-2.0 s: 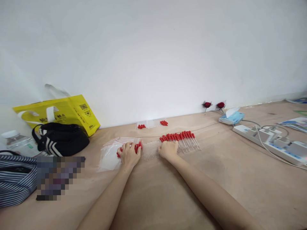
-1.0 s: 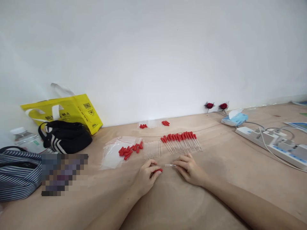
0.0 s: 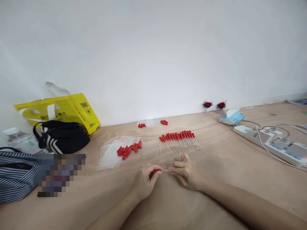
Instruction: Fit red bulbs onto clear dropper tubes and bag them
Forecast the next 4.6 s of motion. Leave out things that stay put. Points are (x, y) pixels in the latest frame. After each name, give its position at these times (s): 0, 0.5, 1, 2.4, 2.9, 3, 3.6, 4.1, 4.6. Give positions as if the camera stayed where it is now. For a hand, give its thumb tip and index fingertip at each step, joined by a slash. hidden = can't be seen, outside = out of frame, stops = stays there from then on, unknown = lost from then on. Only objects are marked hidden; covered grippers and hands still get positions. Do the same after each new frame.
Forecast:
red rubber bulb: hidden hidden hidden (136, 144) (155, 168) (155, 168) (154, 165) (158, 174) (156, 175)
clear dropper tube: hidden hidden hidden hidden (170, 156) (170, 161) (165, 165) (168, 171) (167, 172)
left hand: (159, 171)/(161, 173) (162, 174)/(163, 179) (161, 173)/(163, 175) (139, 141)/(136, 144) (157, 169)/(159, 168) (157, 169)/(160, 168) (157, 164)/(159, 167) (161, 174)/(162, 177) (161, 174)/(161, 177)
right hand: (173, 172)/(168, 173) (171, 172)/(170, 176) (169, 174)/(168, 175) (161, 147)/(162, 149) (177, 158)/(175, 159) (178, 161)/(173, 160) (173, 168)/(167, 169) (175, 171)/(171, 174) (170, 171)/(169, 176)

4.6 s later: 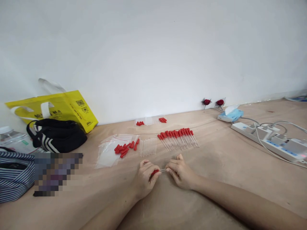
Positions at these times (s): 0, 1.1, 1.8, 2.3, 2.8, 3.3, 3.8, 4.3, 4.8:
clear dropper tube: (165, 170) (171, 140) hidden hidden hidden hidden hidden hidden hidden
red rubber bulb: (135, 148) (135, 148) (149, 165) (150, 167) (151, 163) (153, 168) (156, 174) (155, 175) (162, 146)
clear dropper tube: hidden hidden hidden (162, 145) (163, 163) (162, 167) (165, 172) (165, 171) (172, 150)
left hand: (159, 172)/(159, 175) (135, 149)/(132, 149) (146, 164)/(145, 166) (153, 168)/(153, 167) (153, 164)/(154, 164) (155, 168)/(158, 170) (159, 173)/(160, 176) (161, 172)/(161, 176) (154, 171)/(155, 154)
right hand: (168, 169)/(167, 174) (168, 140)/(170, 141) (154, 145)/(157, 146) (162, 146)/(163, 147) (168, 164)/(163, 164) (169, 168)/(164, 169) (173, 172)/(167, 173) (167, 172)/(165, 172) (175, 152)/(172, 153)

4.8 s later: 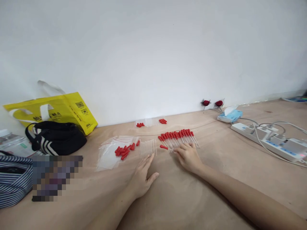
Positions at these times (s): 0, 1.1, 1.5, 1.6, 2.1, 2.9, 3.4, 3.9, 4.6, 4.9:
clear dropper tube: (174, 151) (173, 143) hidden hidden hidden hidden hidden hidden hidden hidden
red rubber bulb: (138, 143) (138, 143) (139, 142) (139, 142) (148, 149) (156, 167) (155, 169) (157, 175) (158, 173) (158, 172)
clear dropper tube: hidden hidden hidden hidden (164, 145) (168, 166) (167, 169) stops
left hand: (156, 173)/(156, 155) (139, 150)/(137, 148) (138, 143)/(136, 144) (138, 143)/(137, 145) (145, 151)/(145, 152) (159, 168)/(160, 168) (159, 169)/(161, 170) (161, 175)/(163, 177) (162, 174)/(161, 175) (162, 174)/(162, 173)
right hand: (176, 153)/(174, 154) (170, 142)/(171, 143) (155, 147)/(159, 149) (155, 147)/(159, 149) (164, 149)/(165, 150) (174, 167)/(172, 168) (172, 172)/(171, 174) (173, 173)/(170, 175) (169, 169)/(171, 174) (169, 172)/(169, 175)

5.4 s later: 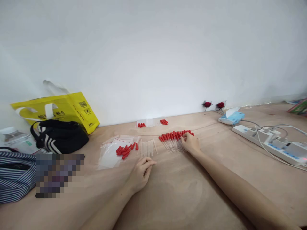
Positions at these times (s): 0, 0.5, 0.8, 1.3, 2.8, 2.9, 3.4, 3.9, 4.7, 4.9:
red rubber bulb: (137, 146) (137, 146) (135, 145) (151, 151) (156, 168) (158, 170) (160, 172) (158, 148) (156, 139) (156, 139)
clear dropper tube: hidden hidden hidden (163, 143) (167, 168) (167, 169) (167, 170) (163, 154) hidden hidden
left hand: (152, 165)/(157, 165) (147, 158)/(145, 162) (138, 145)/(135, 149) (150, 153)/(149, 155) (159, 167)/(161, 169) (161, 169)/(163, 171) (163, 172)/(164, 175) (145, 157)/(144, 149) (131, 146)/(130, 145) (134, 144)/(132, 145)
right hand: (183, 137)/(183, 138) (163, 145)/(164, 147) (157, 146)/(159, 144) (166, 149)/(165, 148) (172, 171)/(164, 169) (174, 169)/(165, 170) (170, 170)/(167, 173) (164, 155)/(164, 157) (153, 145)/(156, 147) (152, 147)/(154, 147)

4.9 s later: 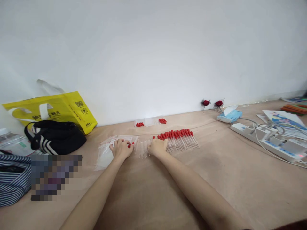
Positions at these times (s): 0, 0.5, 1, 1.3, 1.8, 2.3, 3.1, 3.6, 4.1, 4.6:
red rubber bulb: hidden hidden (135, 143) (154, 161) (157, 165) (157, 162) (157, 167) (156, 167) (158, 172) (156, 165)
clear dropper tube: hidden (156, 144) (168, 157) (169, 159) (167, 163) (166, 162) (167, 165) (166, 167) (167, 170) (166, 166)
left hand: (132, 144)/(130, 145) (133, 142)/(132, 145) (135, 141)/(137, 144) (153, 162)/(154, 164) (158, 165)/(161, 166) (157, 164)/(161, 162) (158, 166)/(161, 170) (158, 167)/(161, 171) (161, 173)/(163, 175) (155, 164)/(156, 158)
right hand: (151, 146)/(153, 147) (156, 146)/(158, 148) (175, 160)/(171, 160) (174, 161)/(173, 163) (172, 164)/(171, 166) (170, 168)/(169, 169) (172, 166)/(172, 169) (172, 169)/(171, 171) (170, 170)/(169, 174) (167, 166)/(166, 167)

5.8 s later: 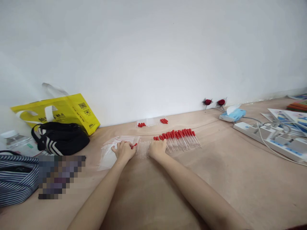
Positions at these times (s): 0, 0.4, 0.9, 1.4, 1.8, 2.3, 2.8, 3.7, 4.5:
red rubber bulb: (134, 146) (152, 160) (158, 165) (158, 161) (158, 162) (159, 170) (159, 169) (159, 139) hidden
clear dropper tube: hidden (161, 141) (170, 162) (168, 162) (168, 164) (168, 169) (168, 169) (162, 146) hidden
left hand: (134, 146)/(133, 148) (150, 160)/(151, 162) (158, 166)/(161, 163) (160, 163)/(162, 164) (161, 163)/(163, 164) (163, 170)/(164, 172) (163, 169)/(165, 172) (140, 156)/(138, 152) (139, 144)/(136, 146)
right hand: (152, 148)/(152, 149) (163, 145)/(163, 145) (175, 163)/(169, 162) (172, 165)/(168, 165) (171, 168)/(167, 168) (172, 170)/(168, 171) (169, 170)/(166, 171) (161, 143)/(163, 144) (150, 149)/(153, 151)

